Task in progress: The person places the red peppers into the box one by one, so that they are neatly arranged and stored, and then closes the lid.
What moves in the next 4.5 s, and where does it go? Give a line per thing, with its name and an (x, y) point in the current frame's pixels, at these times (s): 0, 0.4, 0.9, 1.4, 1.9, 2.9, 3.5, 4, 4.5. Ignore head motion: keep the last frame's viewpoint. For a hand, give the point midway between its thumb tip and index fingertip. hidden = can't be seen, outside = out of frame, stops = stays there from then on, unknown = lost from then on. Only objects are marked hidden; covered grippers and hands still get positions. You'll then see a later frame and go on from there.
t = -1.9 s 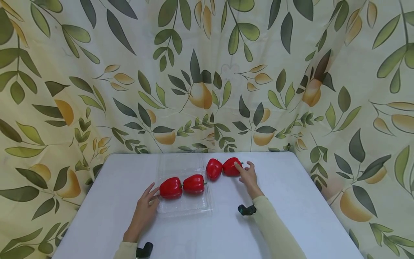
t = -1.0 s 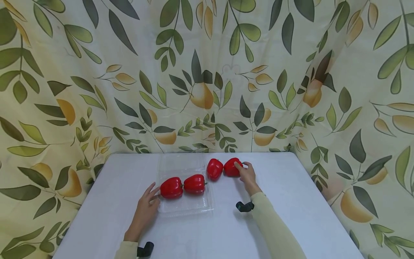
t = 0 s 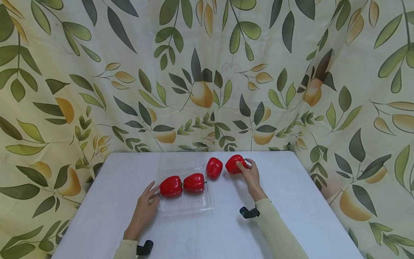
red bell pepper: (235, 165) (235, 164) (235, 163) (234, 165) (231, 167) (215, 171) (207, 177) (200, 182) (193, 188)
right hand: (251, 160) (250, 159) (248, 159) (245, 160) (240, 161) (224, 167) (215, 171) (209, 176) (201, 182)

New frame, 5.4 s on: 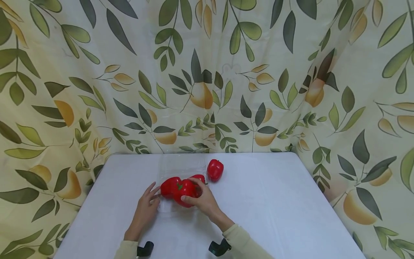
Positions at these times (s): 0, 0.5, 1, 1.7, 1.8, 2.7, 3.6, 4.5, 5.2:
red bell pepper: (185, 193) (182, 194) (180, 196) (177, 198) (176, 198) (175, 199) (173, 200) stops
right hand: (193, 188) (190, 188) (187, 191) (183, 194) (183, 194) (183, 197) (181, 198) (180, 200) (178, 199)

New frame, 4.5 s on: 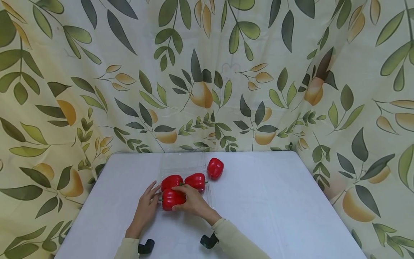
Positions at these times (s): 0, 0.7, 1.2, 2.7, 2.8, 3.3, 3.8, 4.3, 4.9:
right hand: (180, 198) (178, 197) (179, 198) (192, 180) (193, 179) (202, 169) (215, 163) (222, 161) (223, 160)

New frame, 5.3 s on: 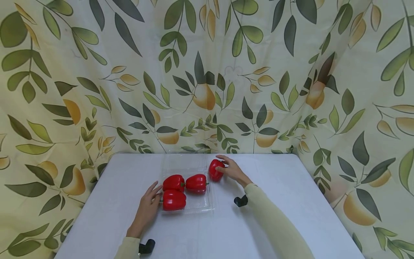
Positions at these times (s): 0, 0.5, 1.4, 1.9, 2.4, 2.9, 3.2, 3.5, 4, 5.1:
red bell pepper: (216, 170) (217, 170) (218, 172) (222, 169) (224, 168) (225, 170) (225, 170) (225, 172) (224, 173) (215, 178)
right hand: (224, 162) (223, 165) (225, 166) (230, 163) (232, 163) (233, 165) (233, 166) (233, 168) (233, 170) (223, 177)

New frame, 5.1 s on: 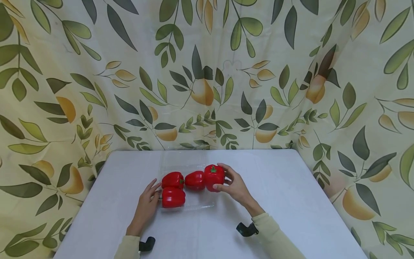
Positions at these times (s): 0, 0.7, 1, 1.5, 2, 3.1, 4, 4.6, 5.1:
red bell pepper: (214, 178) (205, 184) (202, 187) (199, 190) (198, 193) (196, 196) stops
right hand: (222, 174) (213, 180) (209, 183) (205, 186) (203, 189) (202, 193) (205, 181) (212, 162) (215, 156)

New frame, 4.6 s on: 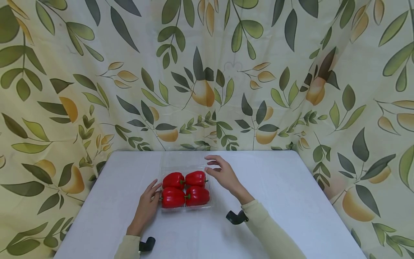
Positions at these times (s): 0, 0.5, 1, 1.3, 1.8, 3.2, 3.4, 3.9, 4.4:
right hand: (212, 163) (215, 156) (213, 155) (213, 155) (215, 154) stops

